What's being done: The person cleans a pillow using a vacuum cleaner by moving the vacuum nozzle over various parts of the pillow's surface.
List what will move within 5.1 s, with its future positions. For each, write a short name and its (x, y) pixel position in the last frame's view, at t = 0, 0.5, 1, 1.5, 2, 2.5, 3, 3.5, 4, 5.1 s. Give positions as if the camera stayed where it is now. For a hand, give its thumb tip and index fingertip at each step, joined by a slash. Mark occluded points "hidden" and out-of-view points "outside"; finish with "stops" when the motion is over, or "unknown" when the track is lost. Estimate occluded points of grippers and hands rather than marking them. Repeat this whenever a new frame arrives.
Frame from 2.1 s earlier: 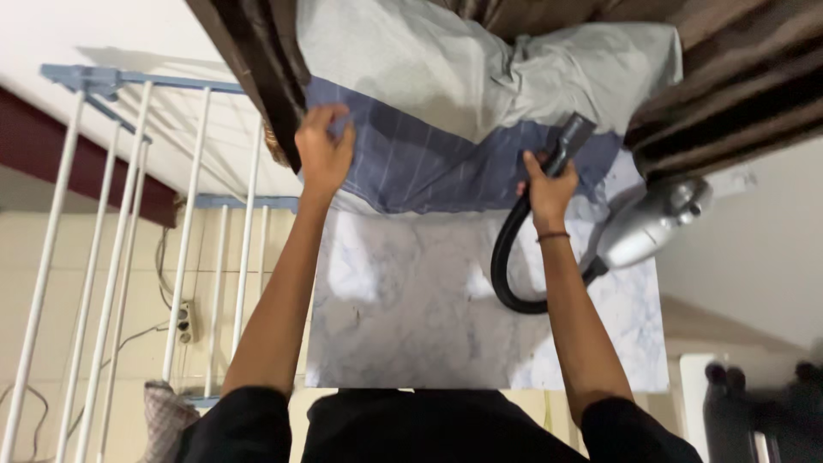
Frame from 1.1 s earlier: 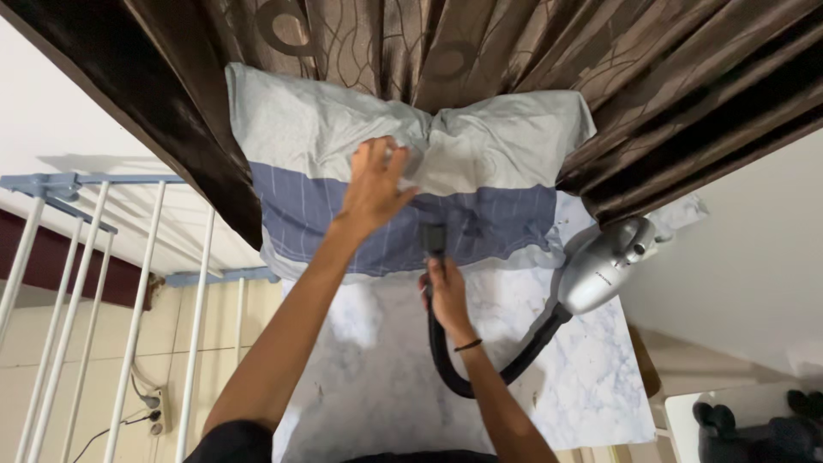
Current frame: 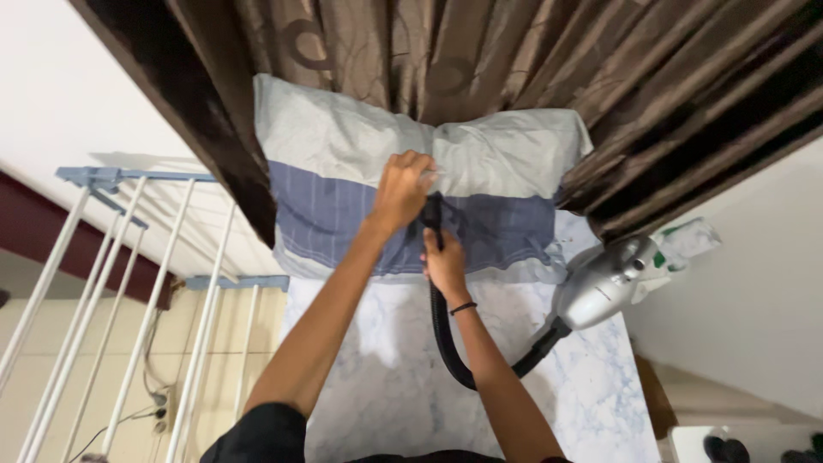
vacuum cleaner with black hose and nozzle: (433, 221) (434, 232) (432, 238) (434, 235) (418, 249) (424, 281) (424, 232) (422, 231) (418, 246) (423, 252)
left hand: (435, 173)/(432, 168) (434, 416)/(448, 392) (408, 372)/(417, 347) (531, 351)/(560, 334) (417, 171)/(405, 154) (399, 171)/(403, 167) (425, 192)/(418, 170) (421, 187)/(424, 176) (423, 195)/(420, 190) (423, 195)/(418, 196)
right hand: (426, 232)/(426, 245) (426, 240)/(428, 253) (426, 244)/(427, 255) (425, 244)/(429, 258) (410, 258)/(411, 269) (415, 286)/(418, 300) (418, 239)/(419, 246) (415, 241)/(416, 255) (410, 256)/(411, 269) (414, 260)/(420, 263)

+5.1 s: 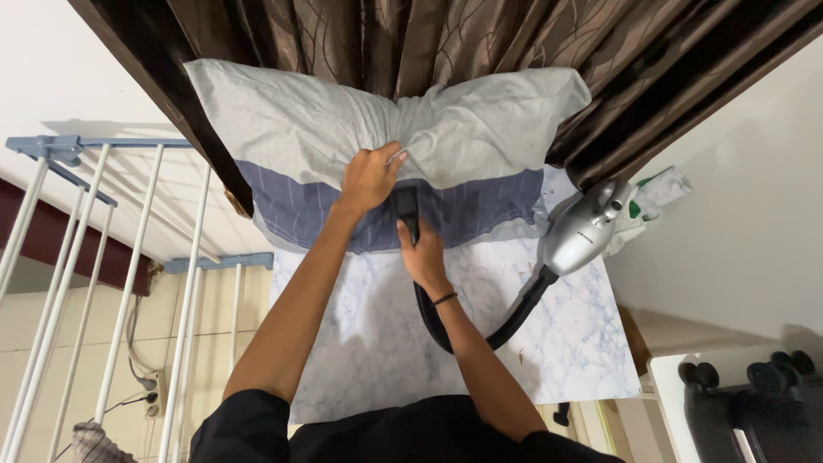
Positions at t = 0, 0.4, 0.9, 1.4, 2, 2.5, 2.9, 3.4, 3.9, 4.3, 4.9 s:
blue and grey striped pillow: (392, 157) (392, 157) (390, 156) (389, 156) (391, 156) (388, 158) (389, 159) (397, 185) (389, 216) (386, 147) (326, 179)
vacuum cleaner with black hose and nozzle: (409, 216) (410, 236) (410, 229) (404, 273) (409, 255) (423, 236) (429, 218) (473, 242) (516, 213) (557, 214) (443, 227)
left hand: (405, 156)/(400, 158) (404, 158)/(399, 158) (401, 160)/(398, 156) (400, 138)/(396, 140) (399, 148)/(394, 152) (399, 152)/(394, 153) (399, 163)/(393, 162) (405, 226)/(386, 179) (318, 263)/(258, 243) (298, 151)/(267, 122) unknown
right hand: (400, 225)/(406, 228) (401, 239)/(408, 244) (403, 234)/(409, 240) (397, 276)/(403, 277) (401, 260)/(407, 268) (414, 241)/(421, 249) (418, 221)/(426, 230) (448, 253)/(456, 255) (494, 223)/(500, 218) (530, 216)/(539, 212) (426, 234)/(430, 237)

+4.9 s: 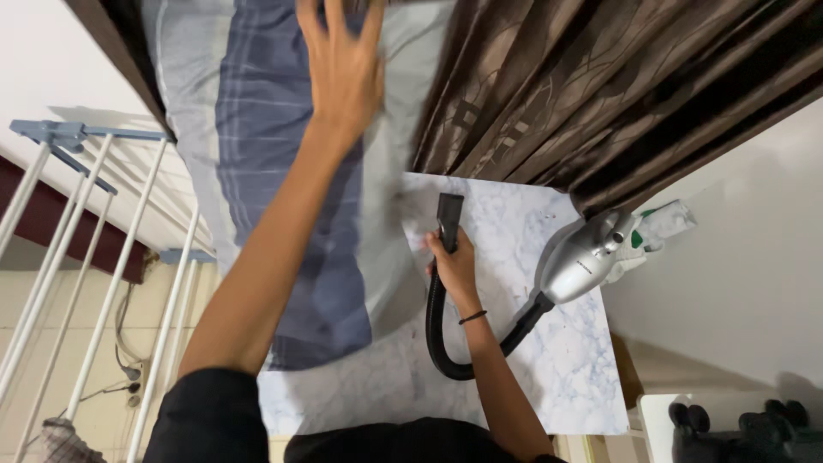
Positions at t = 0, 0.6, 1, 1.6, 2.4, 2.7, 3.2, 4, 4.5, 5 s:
blue and grey striped pillow: (339, 166) (302, 182) (296, 173) (313, 225) (247, 216) (243, 216) (232, 216) (244, 222) (260, 220) (256, 221)
vacuum cleaner with black hose and nozzle: (449, 226) (443, 267) (393, 296) (382, 326) (358, 310) (348, 298) (348, 275) (349, 266) (338, 256) (329, 250)
right hand: (431, 231)/(435, 235) (424, 279)/(433, 276) (386, 319)/(389, 306) (373, 348)/(379, 332) (361, 335)/(364, 309) (349, 321)/(351, 311) (349, 287)/(355, 292) (350, 280)/(361, 297) (338, 269)/(349, 284) (328, 264)/(338, 265)

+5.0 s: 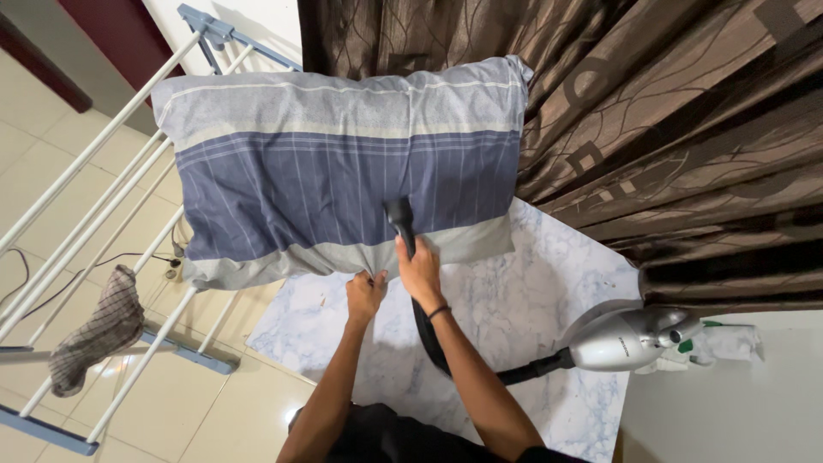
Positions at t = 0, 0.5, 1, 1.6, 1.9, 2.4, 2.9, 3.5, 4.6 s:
vacuum cleaner with black hose and nozzle: (404, 226) (405, 218) (401, 225) (406, 188) (412, 172) (412, 163) (438, 150) (407, 176) (405, 205)
left hand: (385, 272)/(373, 286) (385, 273)/(373, 286) (385, 274)/(374, 288) (386, 277)/(376, 285) (389, 274)/(376, 290) (366, 197)/(353, 149) (360, 196)/(330, 151) (359, 194)/(331, 149) (361, 209)/(332, 151)
right hand: (398, 237)/(404, 243) (399, 229)/(406, 235) (394, 237)/(403, 244) (398, 201)/(409, 210) (405, 187)/(415, 196) (404, 180)/(413, 189) (427, 163)/(433, 166) (397, 188)/(406, 196) (396, 220)/(404, 228)

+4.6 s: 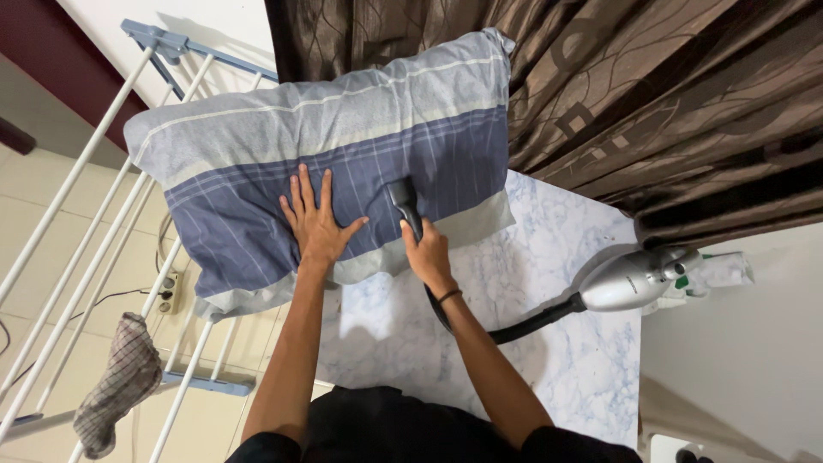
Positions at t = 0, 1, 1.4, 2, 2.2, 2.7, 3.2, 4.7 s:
vacuum cleaner with black hose and nozzle: (408, 208) (417, 264) (427, 258) (446, 251) (440, 241) (440, 253) (436, 228) (428, 169)
left hand: (366, 221)/(326, 171) (365, 239)/(326, 181) (386, 265)/(342, 214) (375, 262)/(364, 212) stops
right hand: (403, 226)/(411, 230) (412, 275)/(420, 280) (423, 270)/(428, 272) (442, 259)/(446, 270) (438, 254)/(443, 261) (436, 266)/(441, 269) (431, 241)/(436, 245) (422, 185)/(431, 192)

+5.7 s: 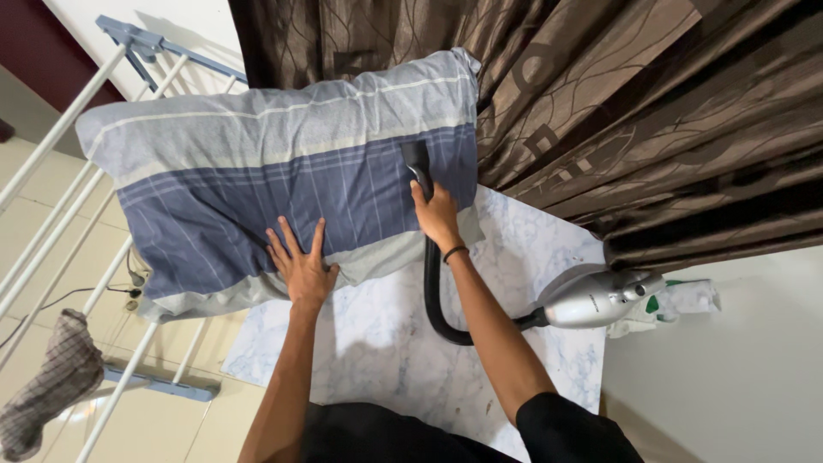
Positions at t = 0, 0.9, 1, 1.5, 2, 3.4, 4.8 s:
vacuum cleaner with black hose and nozzle: (420, 170) (421, 239) (421, 219) (424, 238) (425, 243) (457, 212) (461, 162)
left hand: (337, 268)/(322, 220) (340, 270)/(324, 221) (340, 270)/(323, 222) (339, 269)/(323, 221) (339, 269)/(323, 222) (399, 217)/(394, 147) (396, 228)/(392, 153)
right hand: (413, 185)/(419, 201) (414, 248)/(416, 259) (414, 232)/(417, 243) (417, 248)/(418, 261) (418, 251)/(424, 258) (450, 221)/(452, 235) (453, 178)/(455, 198)

